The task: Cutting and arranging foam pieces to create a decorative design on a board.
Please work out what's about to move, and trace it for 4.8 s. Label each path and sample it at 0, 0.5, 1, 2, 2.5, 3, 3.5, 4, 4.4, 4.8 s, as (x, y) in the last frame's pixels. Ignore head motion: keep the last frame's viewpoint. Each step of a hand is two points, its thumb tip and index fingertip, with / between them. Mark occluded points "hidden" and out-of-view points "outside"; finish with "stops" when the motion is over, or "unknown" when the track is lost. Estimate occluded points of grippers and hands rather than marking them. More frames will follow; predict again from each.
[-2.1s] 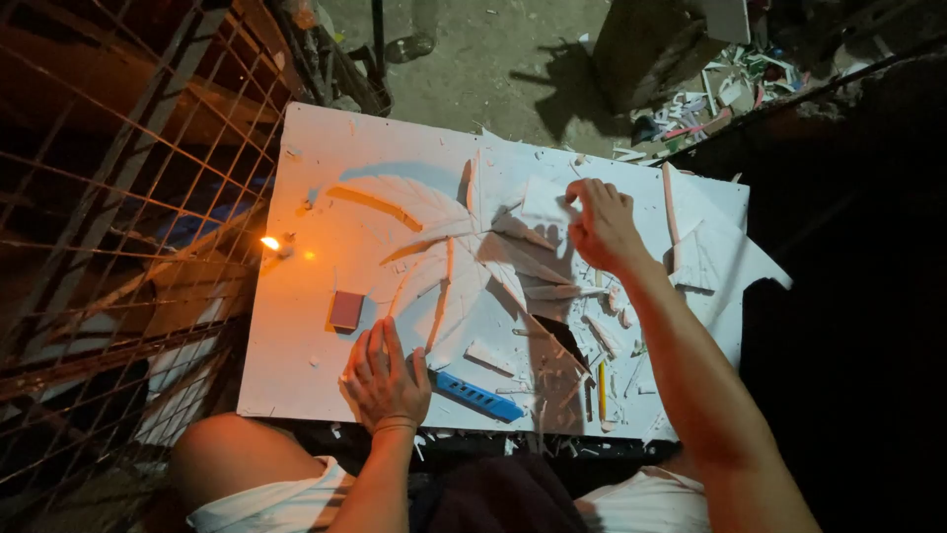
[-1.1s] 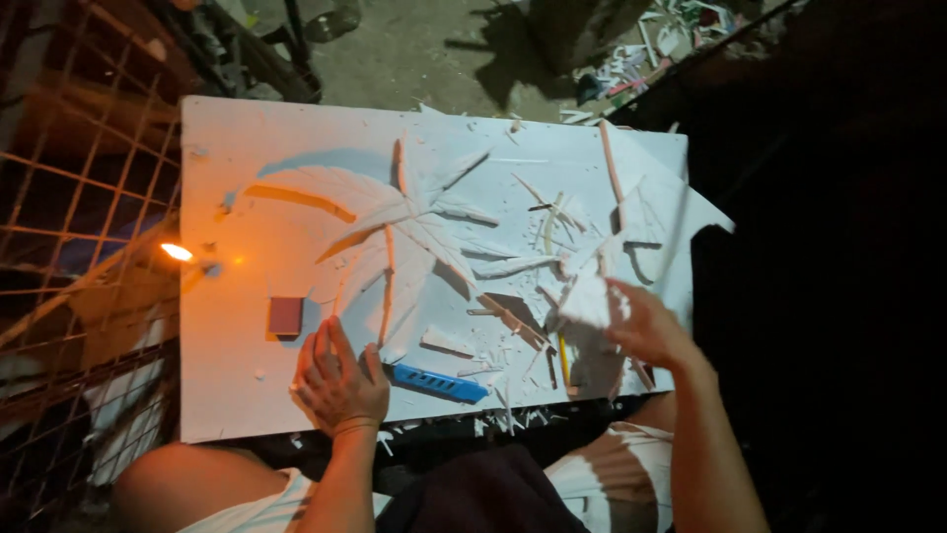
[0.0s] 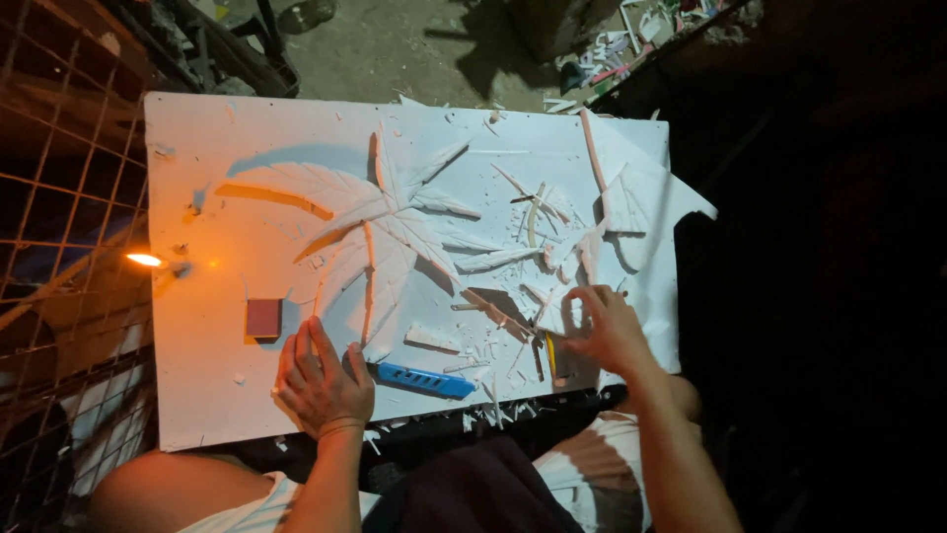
broad carved foam leaf: (555, 311) (555, 311) (555, 311) (555, 311) (555, 311) (555, 311) (555, 311) (555, 327) (639, 308) (570, 303)
narrow angular foam piece: (589, 250) (588, 249) (549, 169) (446, 196) (548, 176) (573, 188) stops
right hand: (570, 347)/(571, 306) (581, 278)/(604, 248) (552, 208)/(562, 171) (475, 207)/(457, 186) (566, 198)/(562, 165) (593, 275)/(580, 251) (530, 266)/(527, 253) (552, 356)/(551, 297) (613, 301)/(656, 266) (587, 292)/(619, 243)

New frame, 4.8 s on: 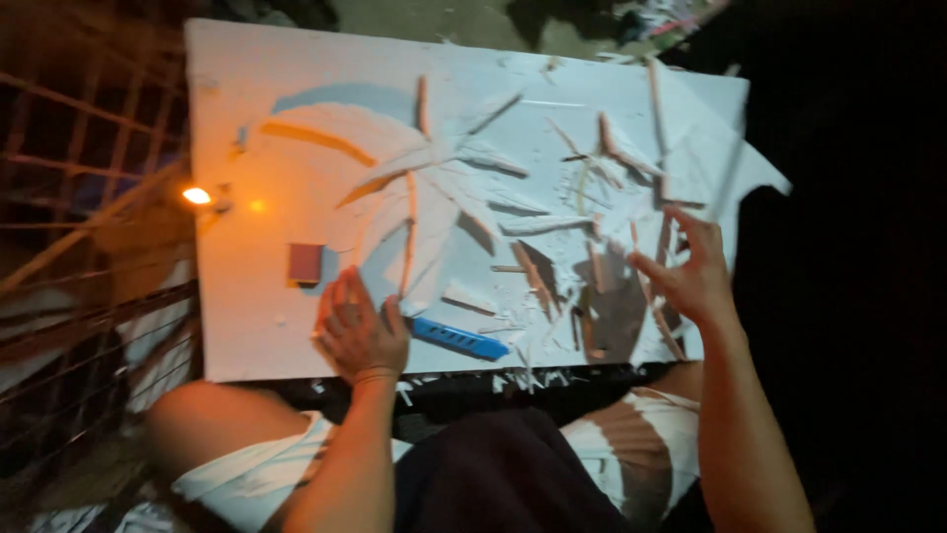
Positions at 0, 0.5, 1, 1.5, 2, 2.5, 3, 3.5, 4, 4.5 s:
small pointed foam leaf: (531, 277) (531, 277) (531, 277) (532, 191) (473, 157) (471, 153) (473, 153) (476, 148) (479, 149) (487, 144)
right hand: (630, 259)/(670, 208) (638, 257)/(650, 244) (531, 301)/(552, 260) (543, 214)/(541, 192) (499, 175)/(490, 155) (490, 172)/(489, 155) (507, 173)/(491, 149) (511, 170)/(500, 141) (514, 153)/(496, 136) (551, 150)/(508, 128)

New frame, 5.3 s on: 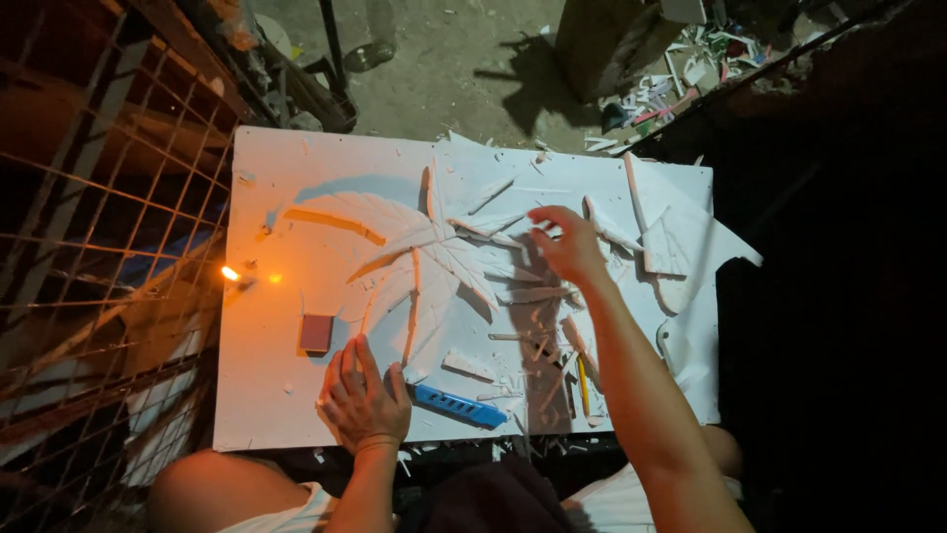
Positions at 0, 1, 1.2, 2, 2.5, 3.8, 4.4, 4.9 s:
blue utility knife: (457, 406) (457, 406) (457, 406) (457, 406) (457, 406) (457, 406) (457, 406) (484, 410)
broad carved foam leaf: (583, 339) (583, 339) (583, 339) (583, 339) (583, 339) (527, 279) (590, 344) (590, 344)
small pointed foam leaf: (488, 224) (520, 345) (522, 365) (538, 363) stops
left hand: (398, 365)/(358, 337) (401, 363)/(361, 334) (401, 362)/(362, 335) (399, 360)/(359, 332) (396, 363)/(358, 335) (396, 365)/(367, 335) (451, 423)/(452, 387) (462, 417)/(467, 393)
right hand: (536, 236)/(532, 217) (531, 366)/(527, 337) (534, 383)/(532, 349) (684, 281)/(688, 270) (668, 324)/(661, 327) (535, 303)/(532, 286) (585, 368)/(594, 343) (643, 273)/(684, 241)

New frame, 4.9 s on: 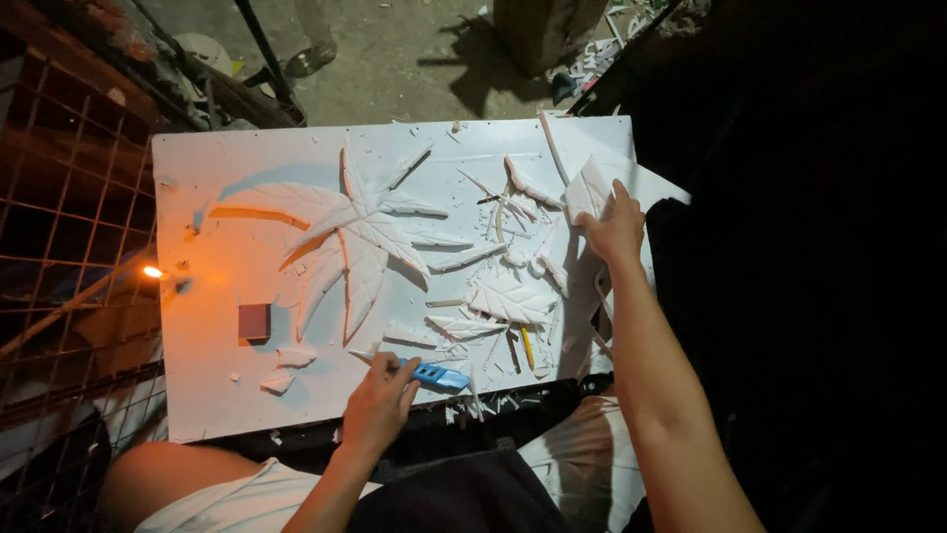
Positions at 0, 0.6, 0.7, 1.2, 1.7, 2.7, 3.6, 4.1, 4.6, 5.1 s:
blue utility knife: (435, 376) (461, 339) (467, 333) (465, 326) (465, 326) (451, 311) (468, 308) (502, 300) (486, 336) (461, 308)
large plain foam sheet: (607, 166) (607, 166) (607, 166) (631, 163) (582, 195) (312, 349) (380, 375) (365, 382) (365, 386) (360, 378)
foam palm frond assembly: (351, 224) (351, 224) (351, 224) (353, 213) (353, 194) stops
triangular carved foam piece: (587, 194) (575, 237) (541, 244) stops
left hand: (414, 386)/(415, 361) (446, 349)/(444, 329) (450, 345)/(447, 323) (384, 302)/(359, 282) (358, 285)/(343, 262) (322, 372)/(332, 361) (392, 409)/(377, 402) (397, 404)/(386, 419) (396, 406)/(407, 398) (409, 416)/(382, 375)
right hand: (581, 221)/(616, 184) (589, 243)/(604, 225) (613, 227)/(632, 222) (603, 220)/(662, 193) (580, 265)/(632, 216) (466, 324)/(464, 298) (481, 322)/(480, 300) (505, 320)/(506, 294) (461, 369)/(470, 335) (459, 337)/(451, 323)

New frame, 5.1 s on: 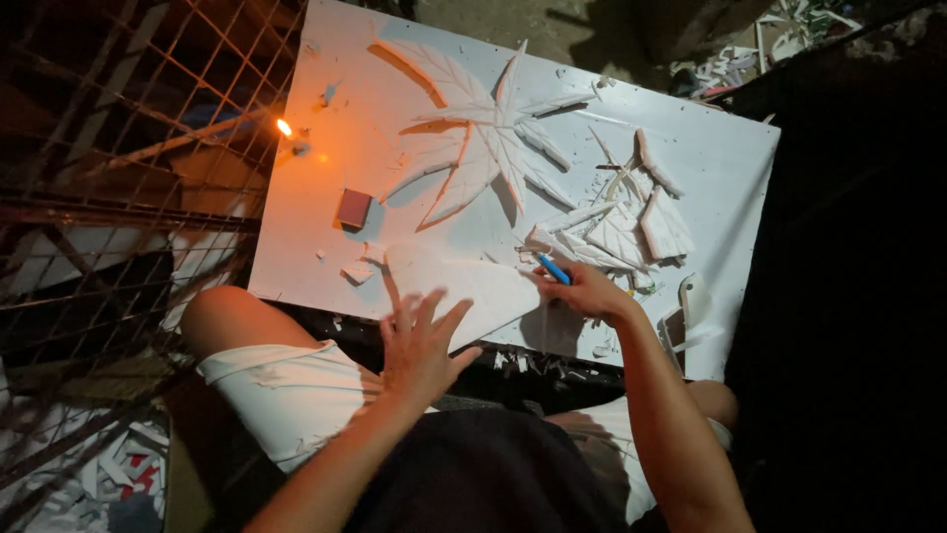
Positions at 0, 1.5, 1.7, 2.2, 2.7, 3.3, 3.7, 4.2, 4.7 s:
blue utility knife: (552, 268) (536, 304) (566, 294) (571, 291) (602, 264) (507, 235) (487, 255) (473, 248) (470, 245)
large plain foam sheet: (456, 296) (458, 288) (460, 284) (496, 279) (544, 301) (479, 284) (465, 291) (464, 296) (463, 299)
foam palm frond assembly: (484, 123) (484, 123) (484, 123) (484, 123) (482, 127) (474, 92) stops
left hand: (477, 349)/(469, 302) (453, 332)/(452, 286) (456, 332)/(450, 286) (483, 338)/(471, 303) (448, 220)/(438, 194) (442, 208)/(436, 196) (454, 264)/(448, 237) (446, 274)/(448, 237) (444, 274)/(449, 237)
right hand: (544, 294)/(537, 279) (526, 315)/(528, 301) (557, 301)/(555, 295) (541, 290)/(568, 282) (578, 278)/(597, 252) (497, 256)/(502, 226) (472, 266)/(487, 235) (464, 262)/(473, 226) (464, 262)/(472, 225)

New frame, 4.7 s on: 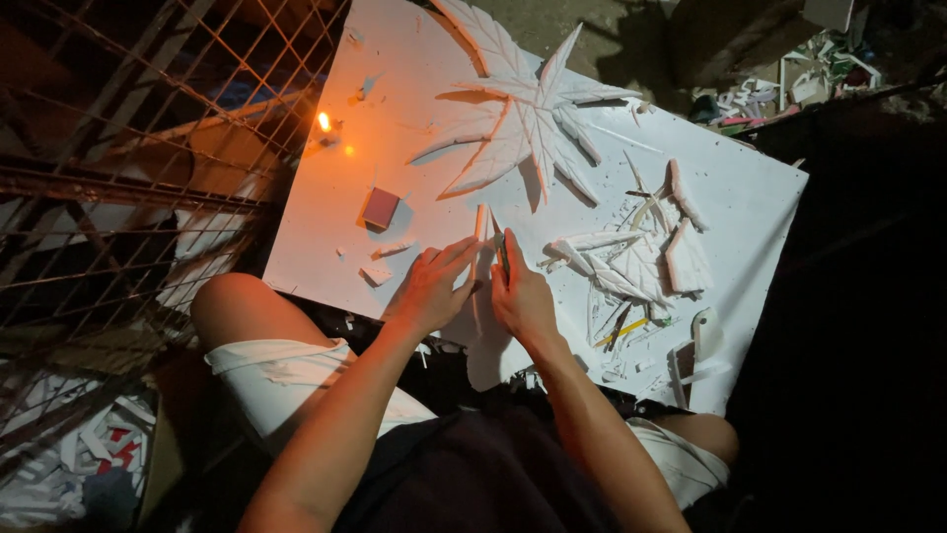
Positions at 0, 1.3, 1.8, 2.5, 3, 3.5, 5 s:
blue utility knife: (502, 255) (492, 238) (504, 266) (518, 283) (520, 286) (524, 294) (594, 360)
large plain foam sheet: (488, 308) (490, 309) (493, 306) (501, 305) (503, 305) (503, 307) (520, 314)
left hand: (470, 280)/(481, 243) (465, 281)/(465, 265) (473, 279)/(462, 275) (474, 278)/(462, 281) (472, 276)/(461, 281) (469, 278)/(461, 281) (498, 280)/(484, 242)
right hand: (495, 271)/(505, 234) (494, 253)/(497, 225) (519, 290)/(513, 262) (533, 308)/(523, 278) (536, 310)/(526, 284) (545, 320)/(533, 298) (590, 376)/(609, 400)

